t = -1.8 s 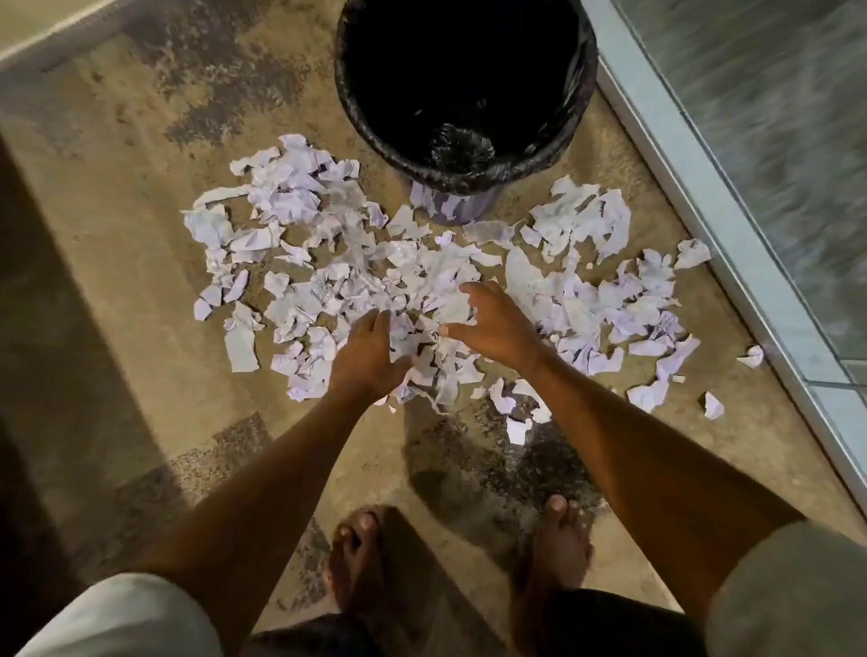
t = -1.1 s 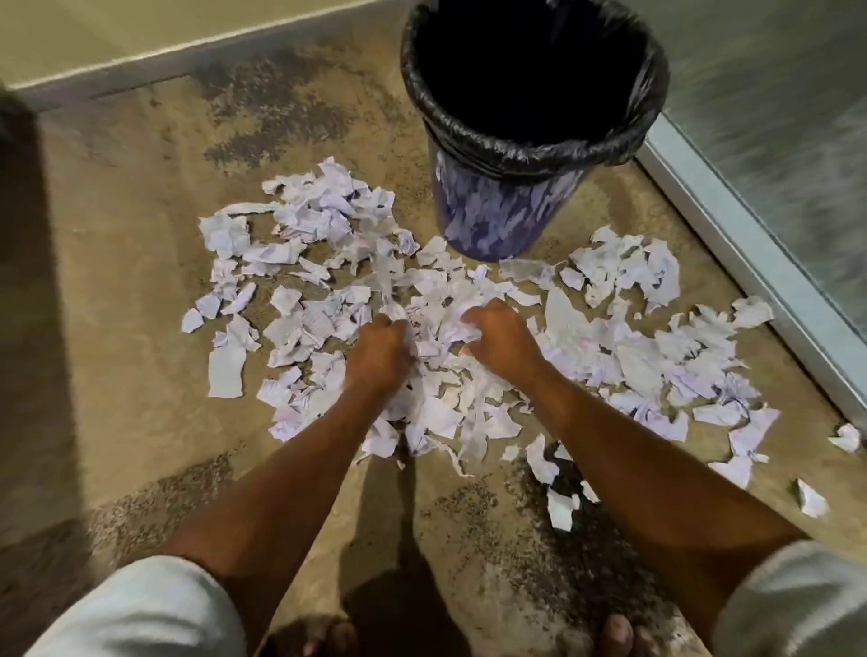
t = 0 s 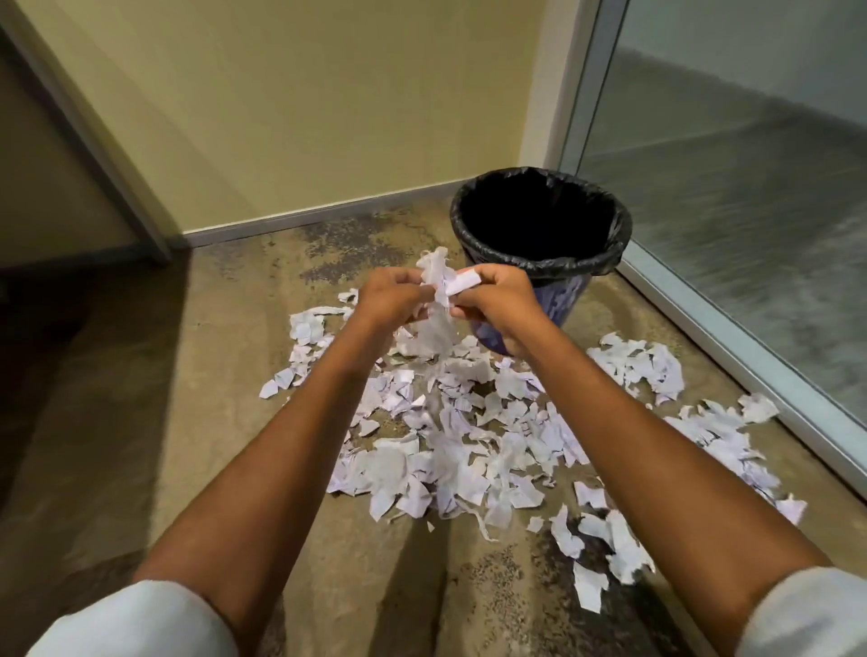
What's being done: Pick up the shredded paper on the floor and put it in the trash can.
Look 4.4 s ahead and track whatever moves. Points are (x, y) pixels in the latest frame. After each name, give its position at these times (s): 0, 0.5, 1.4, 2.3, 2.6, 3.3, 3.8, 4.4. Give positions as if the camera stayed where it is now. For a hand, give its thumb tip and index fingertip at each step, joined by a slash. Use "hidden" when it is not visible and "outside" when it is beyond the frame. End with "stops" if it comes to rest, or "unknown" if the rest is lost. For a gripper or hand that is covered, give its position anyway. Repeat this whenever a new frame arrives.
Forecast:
bunch of torn white paper: (439, 295) (508, 136) (559, 153) hidden hidden hidden hidden hidden
bunch of torn white paper: hidden (490, 487) (490, 487) (490, 487) (490, 487) (475, 472) (474, 480) (467, 418)
left hand: (432, 298)/(427, 294) (514, 127)/(496, 119) (551, 142)/(545, 133) (518, 214)/(518, 218) (484, 303)/(483, 306) (441, 506)/(453, 441) (451, 484)/(456, 472) (453, 413)/(465, 409)
right hand: (455, 304)/(453, 289) (532, 136)/(539, 103) (573, 157)/(583, 132) (537, 204)/(535, 195) (494, 271)/(491, 263) (513, 509)/(498, 426) (498, 504)/(487, 462) (484, 430)/(473, 402)

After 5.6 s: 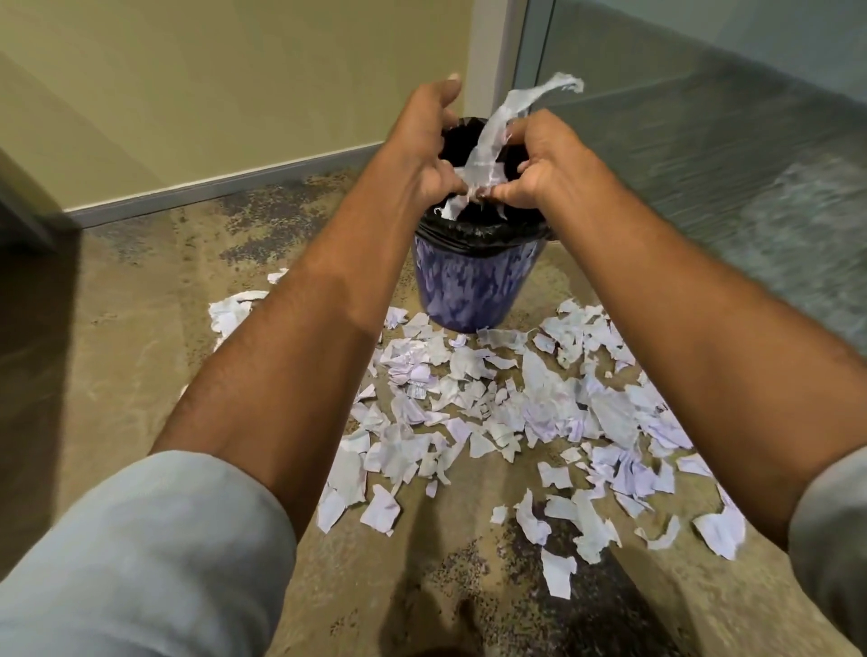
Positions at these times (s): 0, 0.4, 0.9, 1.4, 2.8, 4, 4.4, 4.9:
bunch of torn white paper: (355, 477) (355, 477) (355, 477) (331, 487) (344, 405) hidden hidden hidden
left hand: (469, 98)/(473, 134) (446, 133)/(461, 149) (410, 315)/(418, 322) (351, 468)/(300, 427) (351, 428)/(337, 403) (470, 136)/(477, 134) (413, 161)/(423, 153) (407, 397)/(401, 393)
right hand: (506, 151)/(492, 149) (502, 156)/(491, 154) (416, 322)/(410, 309) (378, 519)/(376, 480) (359, 436)/(360, 398) (496, 169)/(507, 163) (483, 180)/(479, 170) (414, 389)/(414, 379)

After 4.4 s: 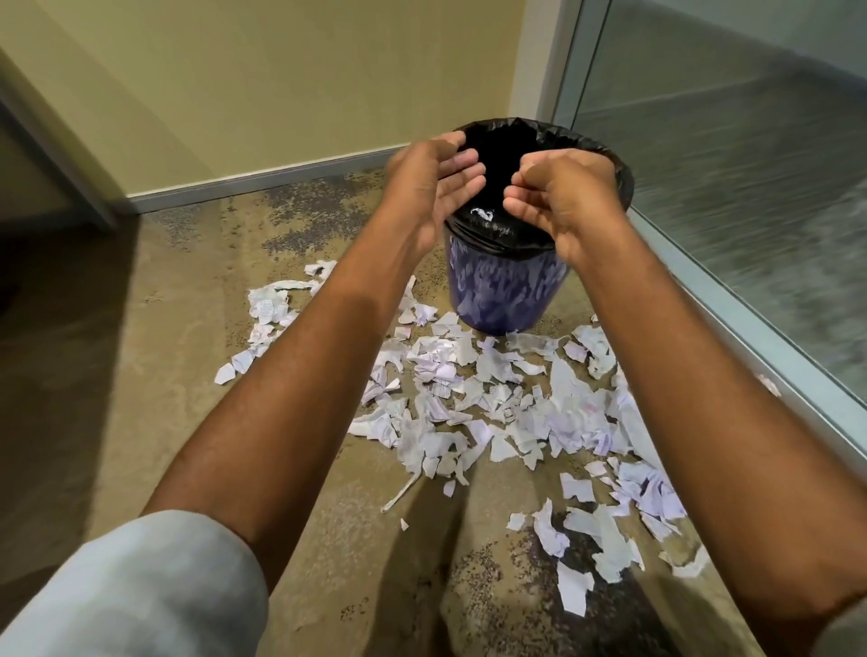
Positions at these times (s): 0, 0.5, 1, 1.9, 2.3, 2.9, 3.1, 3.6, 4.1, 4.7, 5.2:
bunch of torn white paper: (431, 436) (431, 436) (429, 434) (414, 420) (409, 420) (408, 379) (412, 345) (444, 217) (528, 150) hidden hidden
left hand: (454, 158)/(465, 150) (432, 393)/(426, 389) (402, 437)/(400, 418) (395, 430)/(383, 383) (395, 423)/(397, 403) (397, 382)/(401, 372) (404, 345)/(405, 334) (437, 218)/(435, 207) (505, 151)/(497, 144) (505, 169)/(515, 155) (435, 340)/(445, 331)
right hand: (524, 179)/(521, 169) (439, 386)/(440, 376) (440, 483)/(451, 417) (434, 455)/(440, 381) (421, 429)/(419, 401) (420, 378)/(420, 362) (425, 340)/(428, 325) (458, 225)/(462, 207) (540, 174)/(537, 160) (532, 164)/(530, 157) (454, 347)/(450, 337)

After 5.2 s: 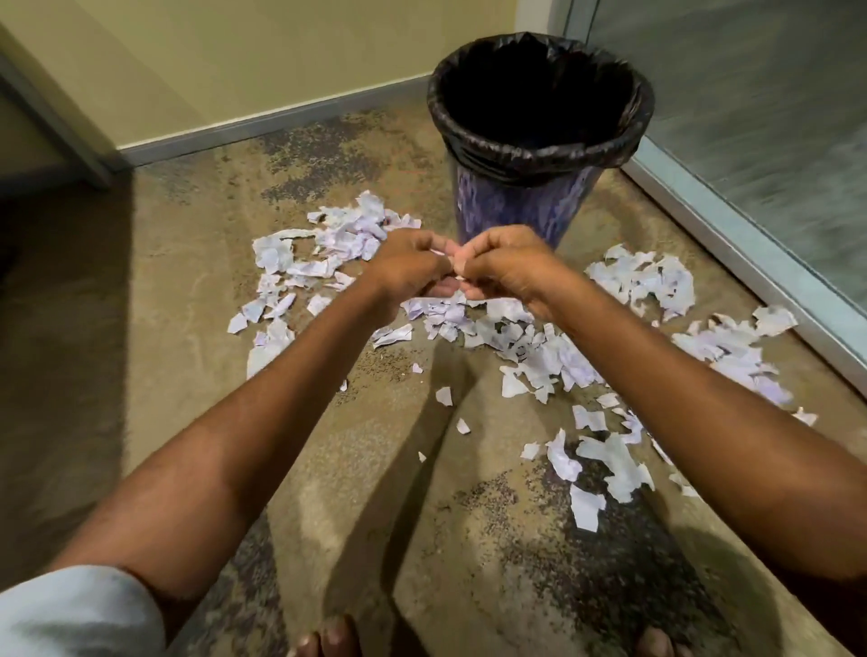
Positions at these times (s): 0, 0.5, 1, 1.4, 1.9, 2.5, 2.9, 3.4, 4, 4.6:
pinch of tiny paper scraps: (444, 396) (436, 407) (430, 403) (422, 371) (414, 377) (427, 366) hidden hidden hidden hidden
left hand: (446, 274)/(456, 265) (421, 465)/(417, 426) (422, 458)/(417, 452) (428, 434)/(420, 428) (403, 400)/(404, 398) (403, 373)/(403, 371) (370, 363)/(377, 360) (381, 352)/(381, 353) (353, 340)/(358, 346) (323, 375)/(326, 378)
right hand: (466, 280)/(462, 270) (466, 439)/(434, 403) (443, 400)/(445, 407) (432, 376)/(438, 374) (420, 374)/(418, 378) (436, 362)/(429, 365) (430, 366)/(429, 376) (434, 354)/(432, 359) (430, 352)/(424, 351) (405, 352)/(397, 359)

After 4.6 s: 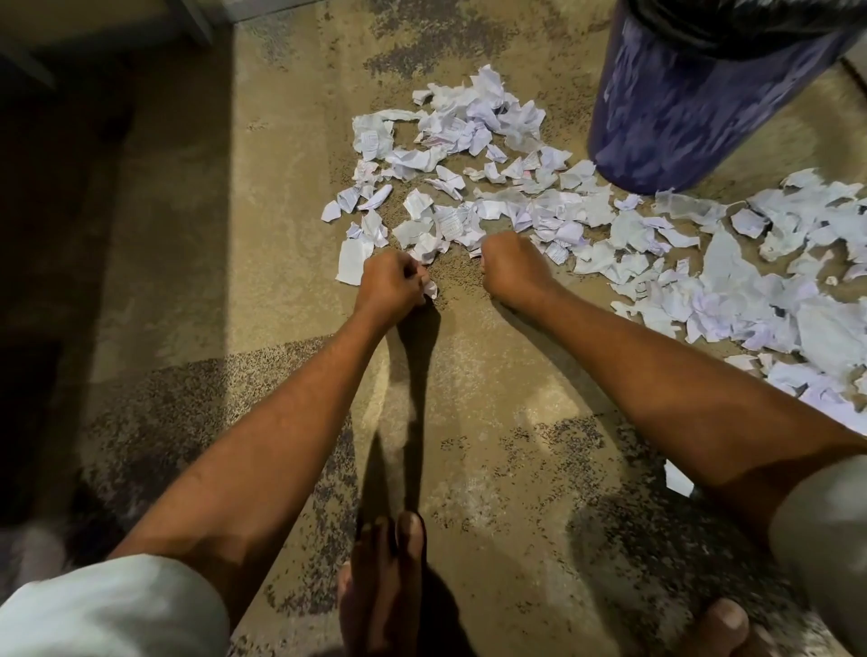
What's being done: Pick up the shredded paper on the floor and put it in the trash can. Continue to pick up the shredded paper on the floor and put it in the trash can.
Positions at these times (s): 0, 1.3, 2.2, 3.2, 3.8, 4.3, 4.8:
left hand: (416, 279)/(418, 283) (445, 308)/(450, 304) (446, 292)/(449, 293) outside outside (745, 189)/(739, 218) (653, 432)/(685, 401)
right hand: (505, 268)/(495, 274) (520, 278)/(521, 285) (509, 285)/(517, 280) outside outside (790, 112)/(785, 134) (707, 447)/(714, 434)

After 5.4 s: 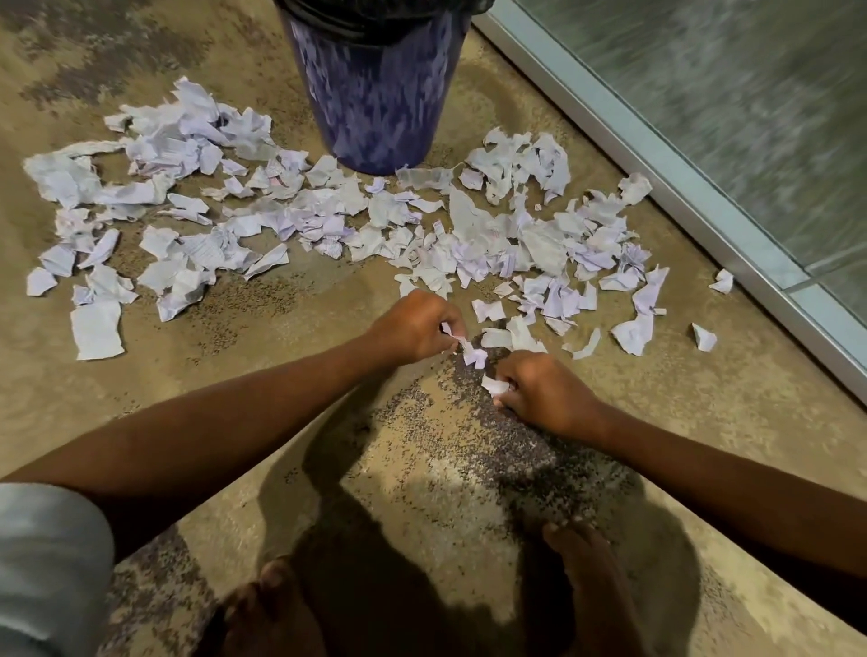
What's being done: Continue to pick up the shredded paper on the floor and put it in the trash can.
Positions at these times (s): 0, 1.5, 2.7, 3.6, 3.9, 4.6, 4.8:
small handful of white paper scraps: (458, 339) (452, 319) (447, 348) (441, 301) (442, 298) (436, 196) (410, 70)
small handful of white paper scraps: (496, 386) (504, 345) (512, 341) (510, 377) (512, 392) (515, 220) (501, 111)
left hand: (455, 339)/(460, 332) (455, 327)/(463, 322) (457, 353)/(459, 347) (444, 308)/(452, 314) (446, 304)/(452, 312) (459, 195)/(464, 198) (444, 84)/(447, 66)
right hand: (496, 404)/(504, 394) (505, 364)/(504, 353) (503, 353)/(502, 347) (504, 390)/(498, 373) (519, 394)/(495, 377) (487, 236)/(499, 230) (474, 112)/(483, 107)

